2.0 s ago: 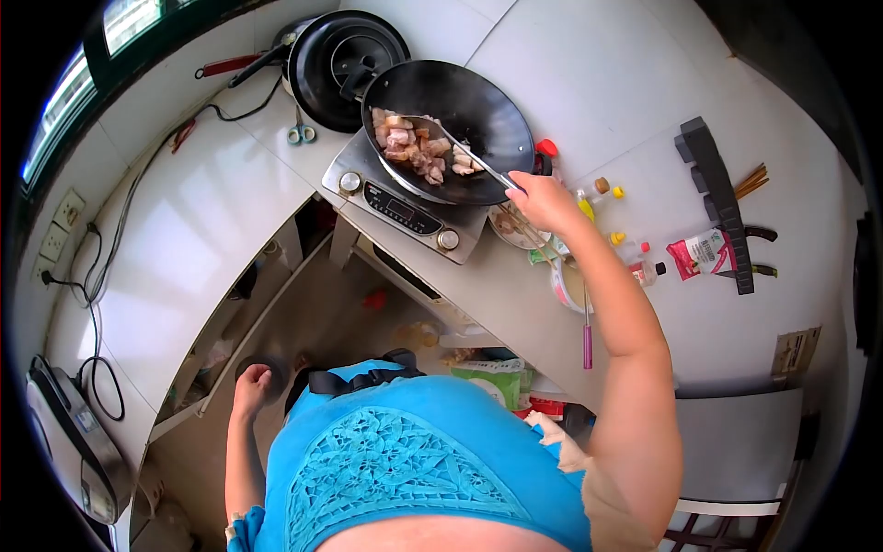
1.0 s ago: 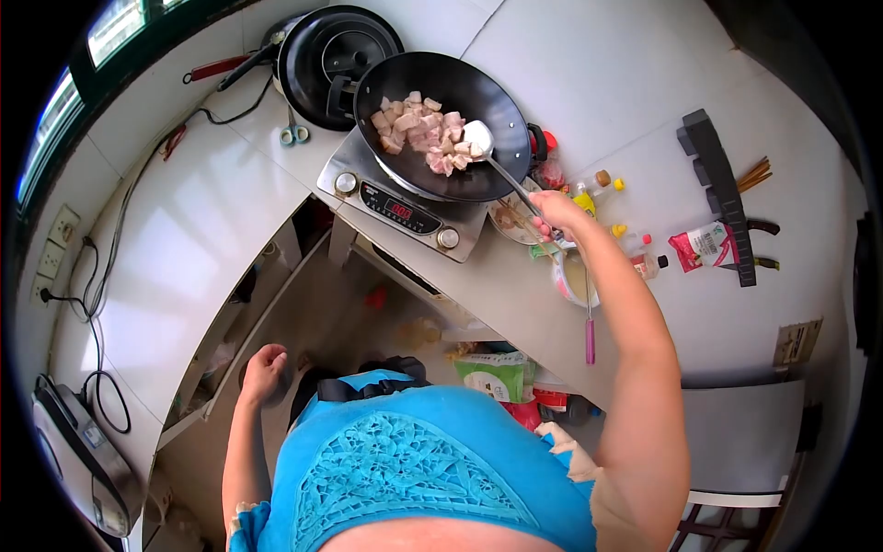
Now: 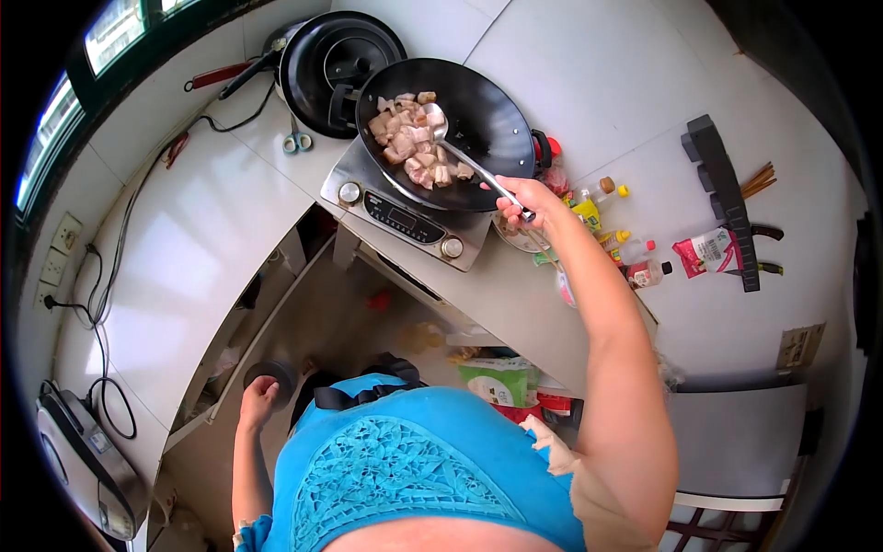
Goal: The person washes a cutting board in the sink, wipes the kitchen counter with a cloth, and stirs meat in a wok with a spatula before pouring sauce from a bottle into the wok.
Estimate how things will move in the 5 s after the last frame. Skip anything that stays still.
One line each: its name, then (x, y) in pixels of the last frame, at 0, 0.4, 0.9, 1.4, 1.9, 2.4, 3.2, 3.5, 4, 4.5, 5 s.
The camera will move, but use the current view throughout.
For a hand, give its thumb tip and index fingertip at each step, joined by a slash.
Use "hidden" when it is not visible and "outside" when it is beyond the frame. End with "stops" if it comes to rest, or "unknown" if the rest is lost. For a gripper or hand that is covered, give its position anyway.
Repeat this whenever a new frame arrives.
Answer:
metal spatula: (472, 164) (471, 150) (486, 165) (480, 167) (467, 181) (534, 158) (454, 193) (499, 159) (498, 128) (517, 159) (504, 123)
left hand: (276, 385)/(275, 382) (274, 366)/(274, 363) (277, 366)/(276, 363) (278, 385)/(278, 383) (281, 365)/(281, 361) (279, 380)/(279, 378) (280, 371)/(280, 368) (271, 374)/(271, 370) (310, 396)/(307, 393) (297, 378)/(295, 375) (296, 384)/(294, 380)
right hand: (499, 180)/(486, 190) (529, 206)/(523, 199) (522, 209)/(526, 200) (504, 179)/(493, 190) (529, 238)/(523, 216) (553, 196)/(552, 207) (511, 257)/(512, 240) (538, 197)/(548, 195) (533, 134)/(534, 147) (590, 179)/(591, 170) (569, 129)/(577, 132)

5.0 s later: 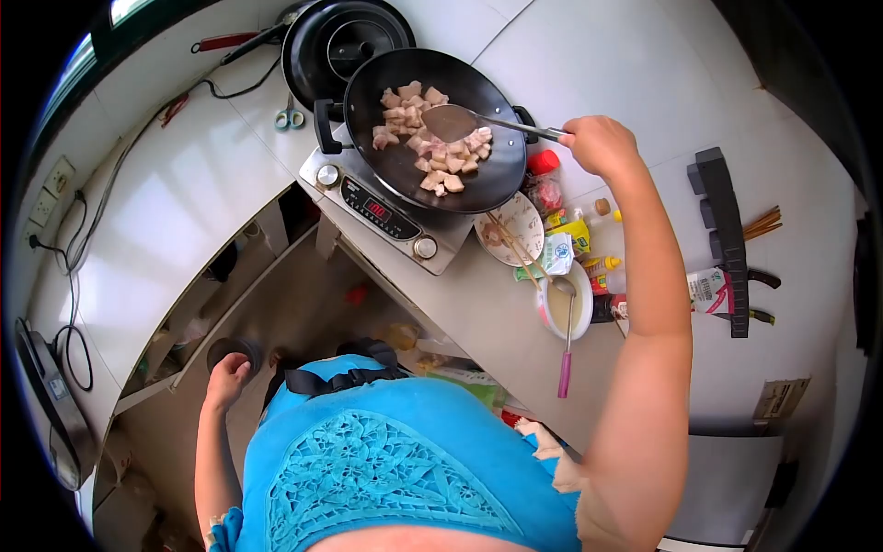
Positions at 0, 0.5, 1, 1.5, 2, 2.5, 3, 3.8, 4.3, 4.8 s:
metal spatula: (497, 121) (481, 120) (475, 148) (528, 137) (491, 121) (506, 113) (499, 115) (504, 121) (502, 134) (496, 135)
left hand: (247, 364)/(246, 360) (244, 397)/(244, 393) (245, 361)/(244, 357) (251, 375)/(249, 370) (261, 371)/(259, 367) (259, 370)/(258, 366) (260, 374)/(259, 370) (259, 379)/(257, 376) (260, 367)/(258, 363) (263, 374)/(261, 370)
right hand: (565, 136)/(575, 141) (523, 119)/(543, 131) (556, 174)/(566, 169) (570, 133)/(584, 142) (540, 115)/(556, 126) (548, 109)/(560, 106) (542, 105)/(553, 101) (543, 116)/(557, 111) (551, 126)/(568, 127) (540, 124)/(558, 127)

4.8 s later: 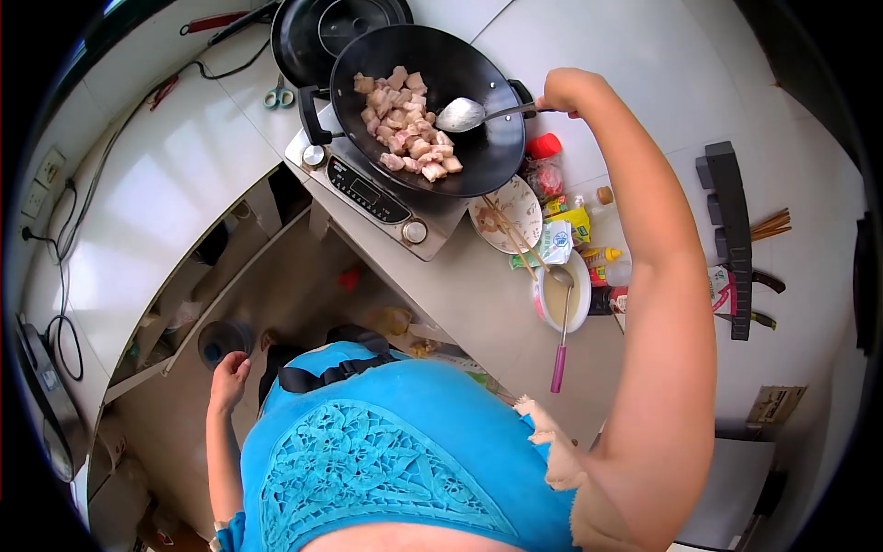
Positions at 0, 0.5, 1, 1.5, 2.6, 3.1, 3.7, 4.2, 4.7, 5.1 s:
metal spatula: (493, 115) (535, 132) (471, 103) (485, 120) (517, 121) (454, 74) (460, 143) (498, 179) (479, 169) (514, 171)
left hand: (246, 361)/(245, 357) (249, 362)/(249, 356) (257, 354)/(256, 350) (251, 337)/(250, 331) (257, 325)/(255, 318) (247, 370)/(245, 365) (249, 334)/(247, 327) (248, 316)/(248, 311) (314, 88)/(315, 104) (321, 66)/(317, 76)
right hand: (541, 104)/(560, 108) (579, 121)/(605, 127) (512, 110)/(535, 119) (564, 141)/(551, 132) (586, 158)/(583, 144) (527, 86)/(517, 76) (544, 193)/(526, 170) (563, 249)/(553, 215) (528, 240)/(529, 208) (578, 247)/(569, 218)

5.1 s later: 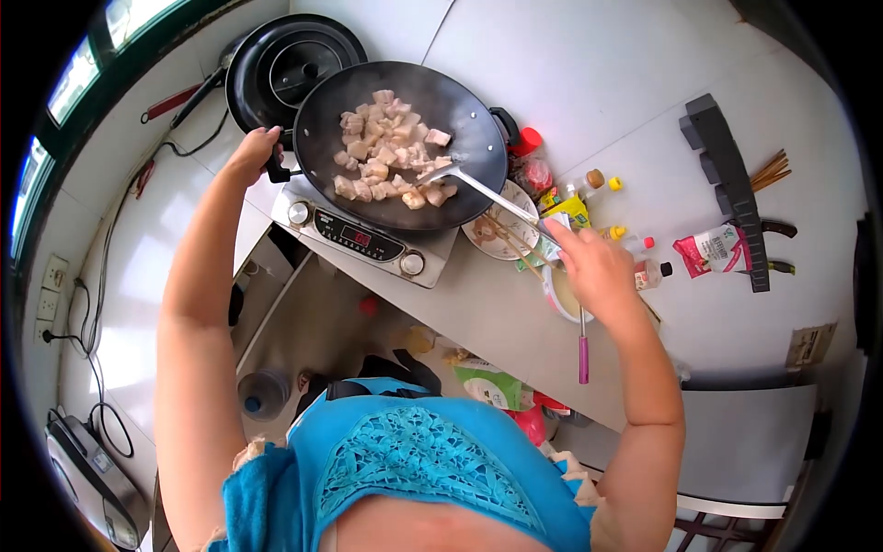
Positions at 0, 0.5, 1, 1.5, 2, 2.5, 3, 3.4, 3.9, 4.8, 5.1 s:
metal spatula: (487, 192) (453, 130) (490, 214) (502, 138) (408, 100) (484, 215) (521, 121) (433, 122) (444, 207) (486, 220) (441, 193)
left hand: (280, 125)/(280, 136) (278, 121)/(282, 137) (282, 108)/(289, 122) (269, 130)/(278, 133) (271, 122)/(275, 116) (227, 199)/(236, 192) (211, 365)/(214, 360) (220, 401)/(223, 396) (225, 367)/(229, 362) (262, 359)/(267, 356) (261, 371)/(265, 368)
right hand: (567, 253)/(553, 227) (501, 189)/(495, 162) (574, 301)/(564, 263) (562, 182)/(557, 177) (476, 95)/(467, 81) (580, 283)/(574, 246) (586, 124)/(598, 137) (494, 116)/(507, 129) (554, 260)/(551, 234) (599, 295)/(600, 263) (522, 225)/(521, 213)

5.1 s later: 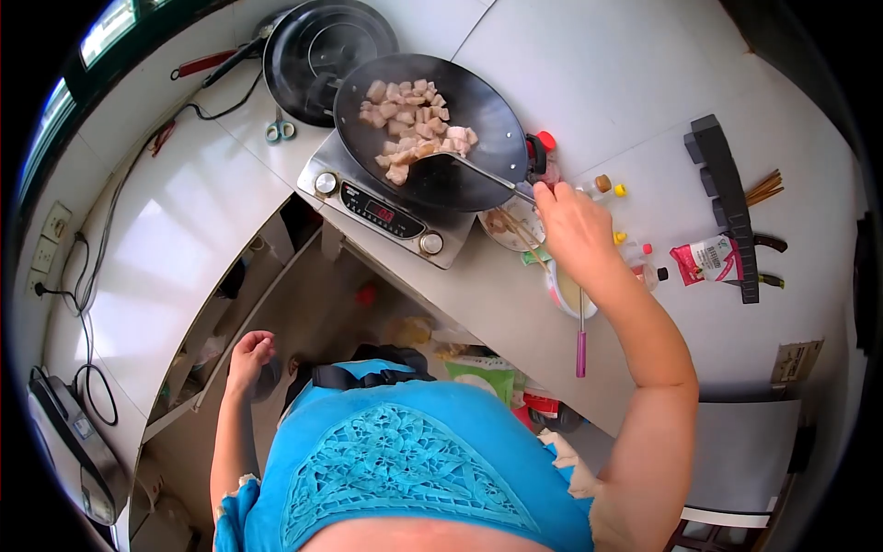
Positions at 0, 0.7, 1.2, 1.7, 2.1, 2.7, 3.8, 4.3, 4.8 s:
metal spatula: (480, 171) (469, 113) (496, 149) (487, 138) (485, 159) (473, 82) (483, 162) (468, 157) (502, 149)
left hand: (267, 339)/(271, 336) (263, 386)/(266, 381) (261, 348)/(265, 343) (254, 359)/(259, 355) (267, 353)/(271, 350) (263, 397)/(265, 391) (273, 354)/(275, 351) (273, 348)/(275, 346) (292, 345)/(294, 342)
right hand: (549, 206)/(549, 196) (523, 113)/(531, 121) (588, 182)/(602, 176) (548, 177)/(545, 169) (553, 198)/(544, 181) (537, 87)/(539, 88) (543, 227)/(533, 197) (528, 210)/(528, 187) (560, 217)/(559, 191)

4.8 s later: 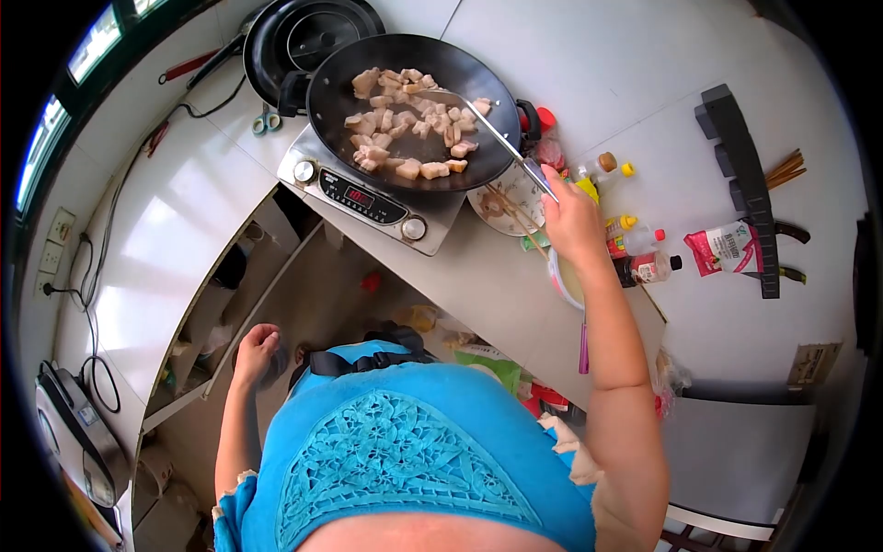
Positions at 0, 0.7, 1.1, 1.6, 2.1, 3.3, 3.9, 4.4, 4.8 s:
metal spatula: (486, 124) (466, 141) stops
left hand: (275, 334)/(278, 332) (301, 448)/(302, 445) (349, 530)/(350, 527) outside outside outside outside outside outside
right hand: (547, 195)/(546, 167) (426, 305)/(404, 290) (341, 488)/(324, 487) (317, 503)/(314, 496) (236, 480)/(238, 475) outside outside (365, 550)/(371, 545) outside/(407, 545)

